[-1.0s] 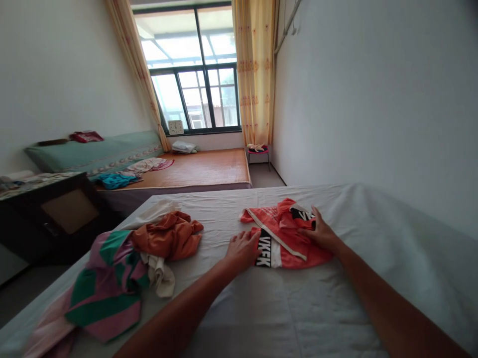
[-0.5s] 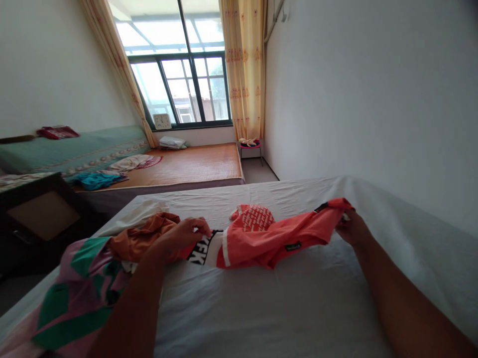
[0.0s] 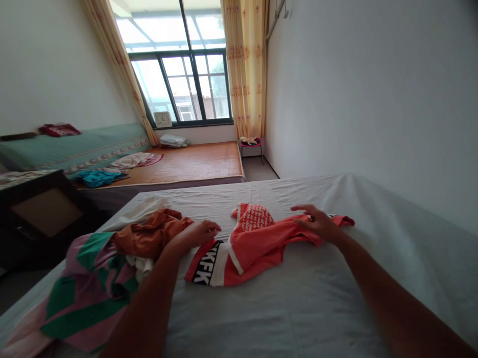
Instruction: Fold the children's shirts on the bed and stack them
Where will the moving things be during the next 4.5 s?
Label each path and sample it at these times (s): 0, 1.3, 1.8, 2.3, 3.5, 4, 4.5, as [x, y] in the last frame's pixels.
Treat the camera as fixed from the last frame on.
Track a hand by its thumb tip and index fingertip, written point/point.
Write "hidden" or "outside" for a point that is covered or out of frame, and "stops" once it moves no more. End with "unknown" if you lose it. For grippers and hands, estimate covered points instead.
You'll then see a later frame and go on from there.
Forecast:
coral red printed T-shirt: [260, 243] [270, 232] [294, 233] [296, 238] [264, 233] [261, 231] [265, 233]
left hand: [216, 233]/[221, 232] [223, 262]/[237, 238] [251, 259]/[258, 253] [259, 217]/[259, 204] [201, 223]/[200, 229] [204, 227]/[203, 227] [205, 228]/[206, 233]
right hand: [301, 221]/[293, 209] [327, 228]/[326, 221] [363, 205]/[362, 204] unknown

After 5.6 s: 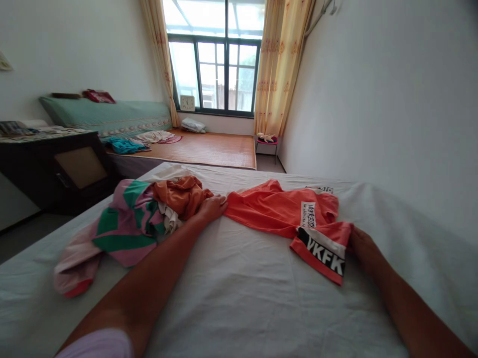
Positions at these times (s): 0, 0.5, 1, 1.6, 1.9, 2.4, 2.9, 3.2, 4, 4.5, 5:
coral red printed T-shirt: [284, 214] [318, 216] [297, 180] [290, 208] [288, 215] [295, 215] [286, 221] [286, 217] stops
left hand: [227, 203]/[225, 206] [212, 167]/[220, 161] [231, 134]/[230, 130] [223, 210]/[222, 207] [227, 217]/[228, 212] [224, 232]/[236, 236] [265, 211]/[266, 204] [263, 212]/[266, 205] [263, 211]/[266, 206] [263, 211]/[266, 206] [278, 203]/[279, 203]
right hand: [343, 225]/[337, 232] [414, 208]/[385, 202] [374, 139]/[374, 141] [365, 219]/[357, 219] [370, 235]/[365, 238] [384, 261]/[361, 246] [330, 207]/[331, 207] [330, 198]/[320, 192] [319, 205]/[317, 193] [345, 200]/[339, 193] [312, 210]/[305, 203]

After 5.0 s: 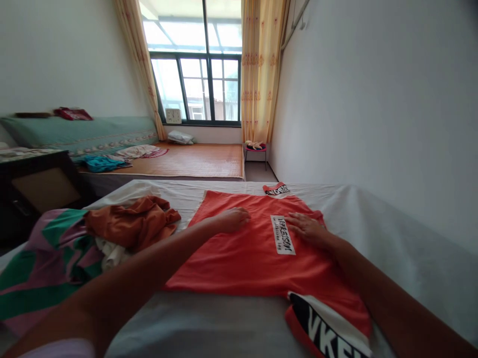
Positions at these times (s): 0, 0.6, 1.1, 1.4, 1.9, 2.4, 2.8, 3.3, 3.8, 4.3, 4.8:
coral red printed T-shirt: [255, 242] [255, 242] [255, 242] [255, 242] [251, 246] [251, 242] [254, 235] [256, 224] [255, 226] [258, 225] [263, 232]
left hand: [250, 223]/[253, 223] [218, 195]/[218, 190] [228, 248]/[234, 233] [201, 242]/[207, 233] [178, 308]/[189, 291] [169, 296]/[181, 292] [186, 246]/[186, 246] [199, 222]/[195, 211] [195, 219]/[200, 210] [194, 244]/[202, 241] [180, 249]/[187, 253]

